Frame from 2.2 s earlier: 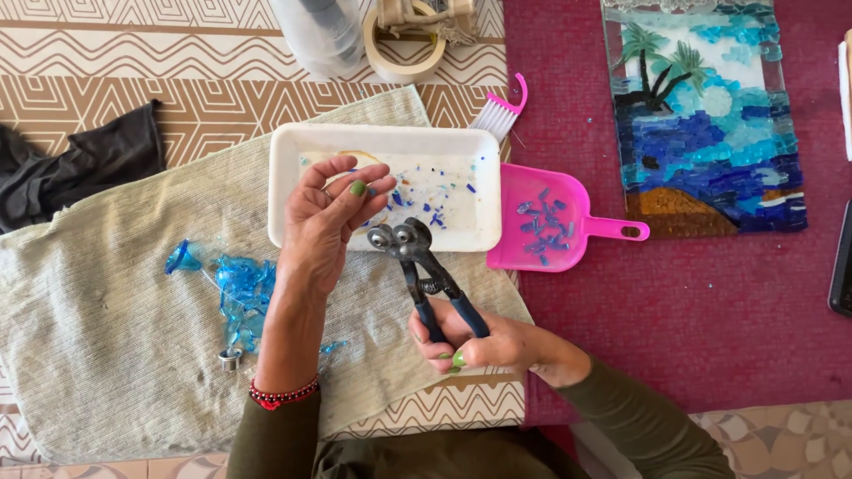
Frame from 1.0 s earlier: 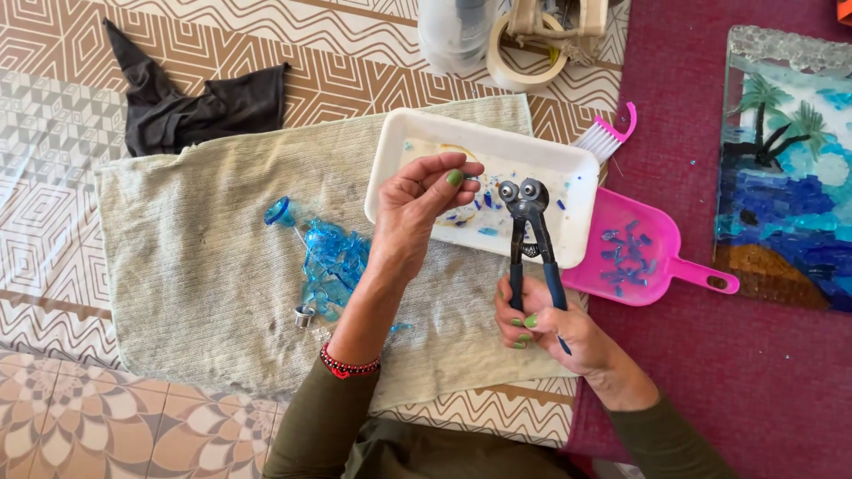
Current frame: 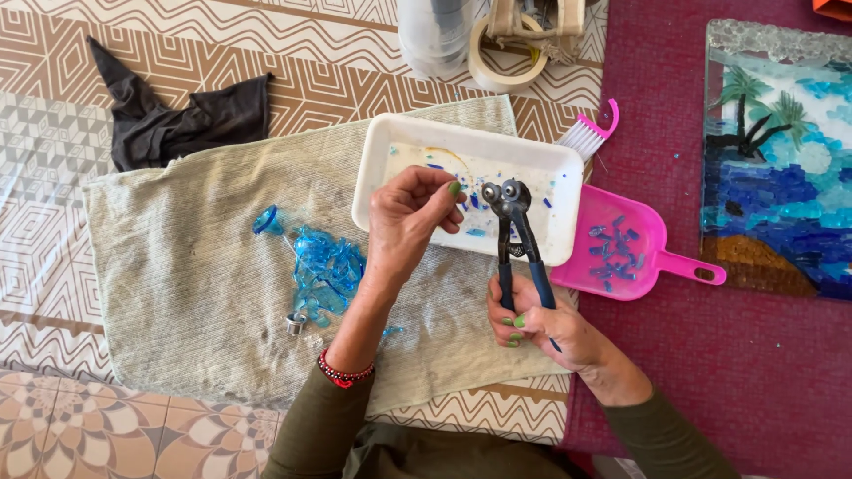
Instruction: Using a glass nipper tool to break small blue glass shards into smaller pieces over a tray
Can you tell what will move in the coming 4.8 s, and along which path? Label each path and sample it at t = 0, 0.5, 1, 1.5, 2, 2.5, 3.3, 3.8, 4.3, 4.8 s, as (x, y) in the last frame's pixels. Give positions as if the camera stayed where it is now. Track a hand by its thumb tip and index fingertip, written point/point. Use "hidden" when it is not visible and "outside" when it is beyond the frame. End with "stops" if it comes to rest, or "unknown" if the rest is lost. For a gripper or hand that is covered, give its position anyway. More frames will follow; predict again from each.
black wheeled glass nippers with blue handles: (515, 239) (507, 247) (504, 248) (501, 250) (501, 253) (500, 256) (497, 261) (500, 256) (525, 237) (526, 238)
tiny blue glass shard: (461, 188) (476, 199) (476, 202) (472, 204) (469, 208) (467, 214) (463, 219) (464, 216) (440, 177) (448, 180)
left hand: (457, 186)/(456, 182) (467, 199)/(451, 211) (470, 206)/(456, 216) (464, 207)/(451, 214) (464, 212)/(447, 218) (462, 218)/(444, 222) (454, 224)/(440, 224) (456, 219)/(443, 218) (437, 181)/(450, 168) (443, 182)/(444, 175)
right hand: (516, 324)/(489, 293) (511, 332)/(487, 300) (508, 332)/(485, 304) (504, 327)/(493, 311) (508, 329)/(495, 314) (514, 329)/(504, 317) (525, 344)/(488, 316) (518, 329)/(501, 315) (530, 314)/(508, 293) (532, 317)/(509, 293)

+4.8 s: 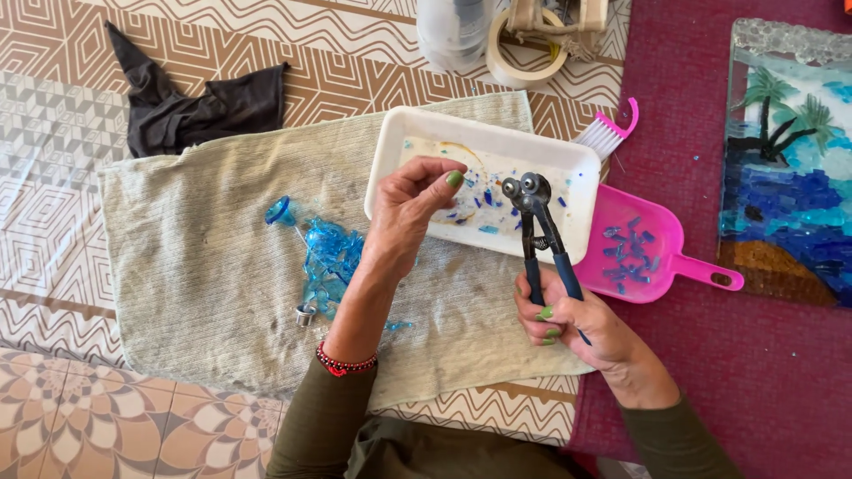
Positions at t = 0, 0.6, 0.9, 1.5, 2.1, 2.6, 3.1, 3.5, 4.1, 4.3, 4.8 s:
black wheeled glass nippers with blue handles: (539, 236) (528, 243) (521, 246) (517, 249) (523, 244) (522, 246) (523, 245) (523, 245) (521, 245) (521, 245) (576, 230)
tiny blue glass shard: (462, 174) (484, 196) (490, 201) (488, 208) (486, 201) (490, 200) (494, 199) (494, 199) (490, 200) (490, 201) (522, 185)
left hand: (458, 175)/(459, 169) (477, 202)/(467, 201) (481, 210)/(475, 210) (478, 214)/(472, 214) (479, 207)/(475, 199) (484, 204)/(483, 194) (487, 205)/(487, 192) (486, 203)/(487, 193) (481, 204)/(484, 195) (482, 205)/(485, 195) (513, 193)/(511, 183)
right hand: (543, 315)/(520, 291) (530, 321)/(512, 295) (525, 325)/(507, 300) (522, 321)/(511, 307) (529, 319)/(514, 302) (530, 321)/(511, 300) (528, 320)/(510, 299) (529, 321)/(511, 301) (524, 318)/(515, 304) (523, 317)/(516, 303) (564, 303)/(548, 280)

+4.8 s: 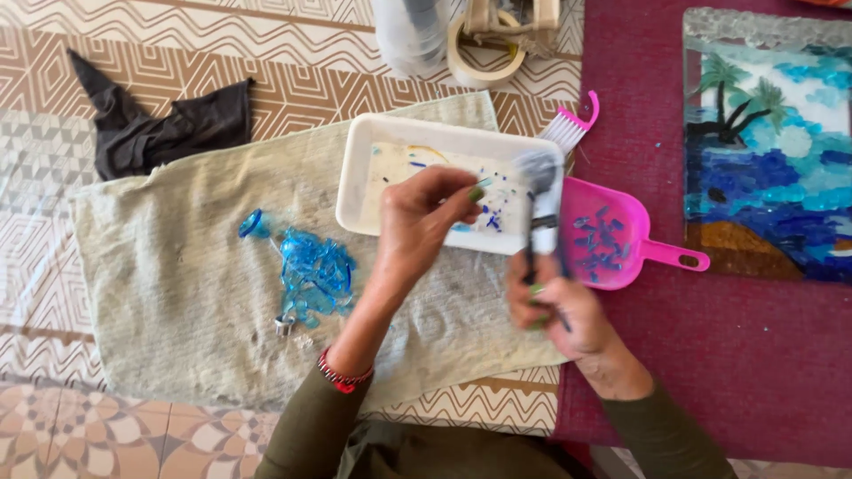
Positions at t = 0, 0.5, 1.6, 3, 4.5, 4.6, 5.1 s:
black wheeled glass nippers with blue handles: (542, 224) (749, 200) (565, 214) (495, 247) (488, 250) stops
tiny blue glass shard: (485, 184) hidden (466, 190) (464, 197) (457, 209) stops
left hand: (476, 192)/(475, 182) (491, 200)/(500, 196) (461, 190)/(457, 184) (456, 201)/(462, 203) (450, 209)/(458, 210) stops
right hand: (535, 296)/(520, 275) (640, 288)/(642, 247) (536, 297)/(527, 266) (501, 321)/(485, 303) (502, 322)/(483, 306) (503, 322)/(486, 306) (502, 320)/(490, 308)

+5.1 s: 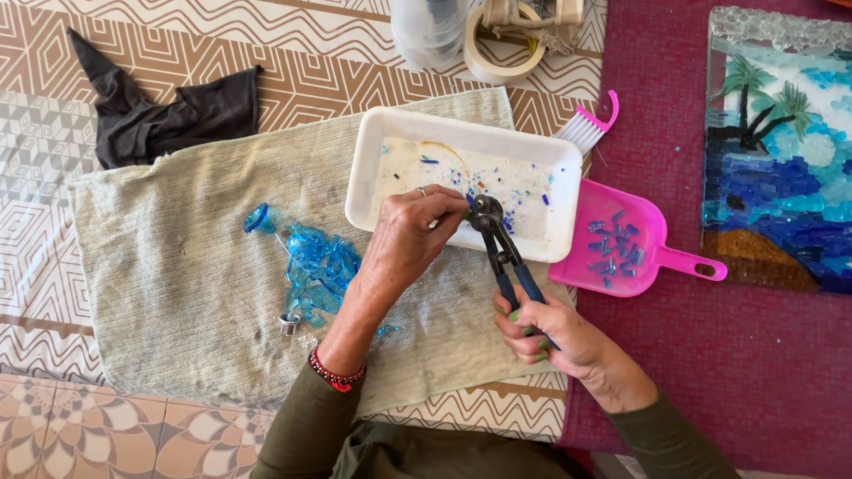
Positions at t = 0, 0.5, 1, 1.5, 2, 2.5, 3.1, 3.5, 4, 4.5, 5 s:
black wheeled glass nippers with blue handles: (501, 251) (523, 239) (522, 239) (517, 241) (501, 257) (499, 258) (497, 262) (497, 261) (514, 249) (494, 372) (501, 412)
tiny blue glass shard: (470, 209) (466, 199) (456, 193) (466, 201) (470, 212) (467, 214) (463, 218) (463, 218) (463, 211) (473, 197) hidden
left hand: (463, 208)/(472, 209) (466, 203)/(457, 180) (458, 199)/(457, 179) (459, 201)/(456, 192) (465, 212)/(460, 208) (460, 217)/(457, 215) (457, 222)/(456, 218) (456, 222)/(455, 217) (460, 214)/(469, 189) (465, 199)/(462, 187) (459, 159)/(491, 133)
right hand: (513, 324)/(501, 312) (529, 314)/(512, 299) (525, 316)/(507, 298) (521, 322)/(504, 301) (514, 334)/(496, 313) (515, 338)/(495, 316) (520, 346)/(495, 322) (515, 343)/(502, 324) (526, 331)/(505, 312) (539, 426)/(498, 405) (546, 459)/(509, 441)

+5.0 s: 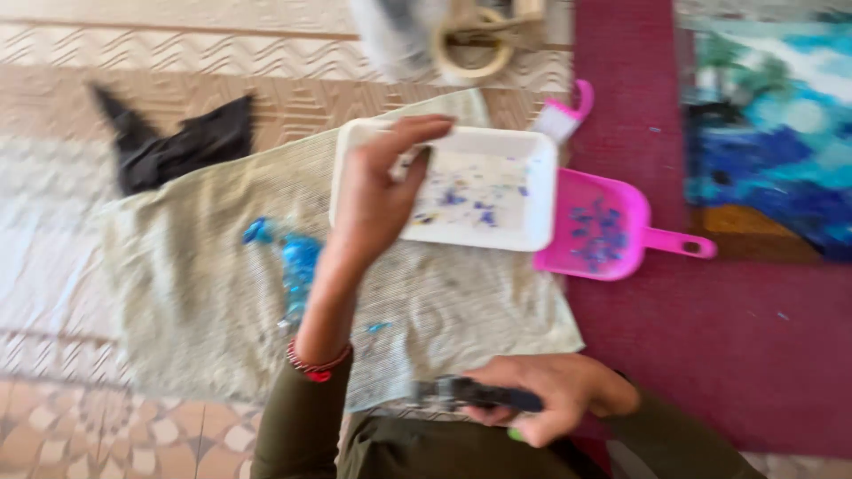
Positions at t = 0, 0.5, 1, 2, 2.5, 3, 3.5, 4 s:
black wheeled glass nippers with blue handles: (479, 394) (502, 284) (496, 285) (480, 292) (482, 256) (477, 265) (477, 268) (468, 274)
larger light-blue glass shard: hidden hidden hidden (270, 295) (365, 224) (381, 225) (394, 221) (418, 219)
left hand: (425, 156)/(451, 129) (284, 299)/(292, 298) (307, 319)/(295, 313) (267, 306)/(263, 306) (358, 234)/(354, 203) (375, 234)/(371, 211) (384, 221)/(377, 216) (408, 225)/(400, 227)
right hand: (521, 437)/(489, 422) (503, 382)/(490, 360) (498, 384)/(480, 358) (486, 377)/(473, 356) (496, 335)/(475, 312) (491, 345)/(469, 319) (490, 347)/(467, 322) (481, 348)/(454, 318)

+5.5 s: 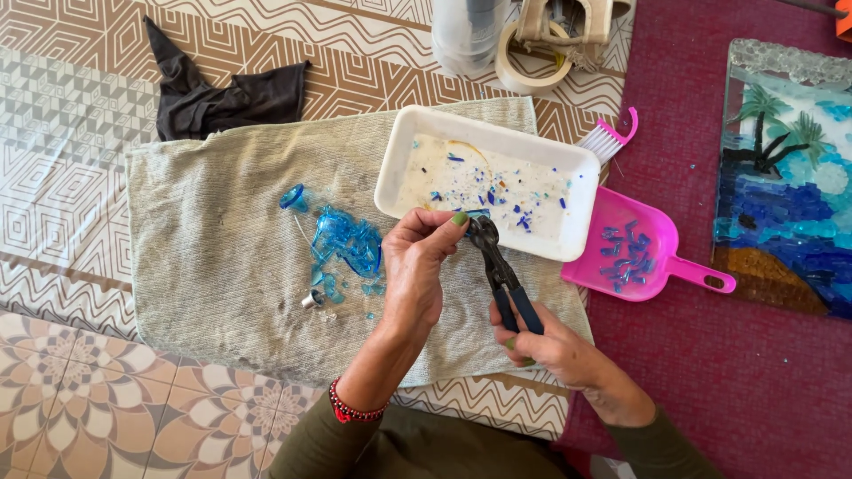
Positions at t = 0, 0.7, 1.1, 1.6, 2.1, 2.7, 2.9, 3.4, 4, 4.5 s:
black wheeled glass nippers with blue handles: (501, 270) (500, 270) (498, 270) (499, 271) (500, 270) (525, 256) (588, 235) (594, 230) (529, 252) (528, 253)
larger light-blue glass shard: (475, 214) (480, 214) (478, 214) (479, 215) (481, 216) (536, 181) (536, 181) (537, 175) (509, 182) (507, 186)
left hand: (464, 216)/(455, 219) (465, 219)/(478, 203) (463, 218)/(478, 203) (463, 220)/(477, 205) (467, 218)/(481, 208) (466, 179)/(471, 166) (507, 183)/(507, 168) (532, 171)/(529, 167) (496, 181)/(494, 182) (500, 182)/(501, 184)
right hand: (514, 345)/(495, 325) (505, 342)/(488, 323) (508, 347)/(486, 323) (506, 344)/(489, 327) (501, 337)/(491, 326) (516, 333)/(505, 307) (556, 312)/(546, 283) (557, 309)/(549, 275) (525, 330)/(508, 300) (526, 334)/(505, 295)

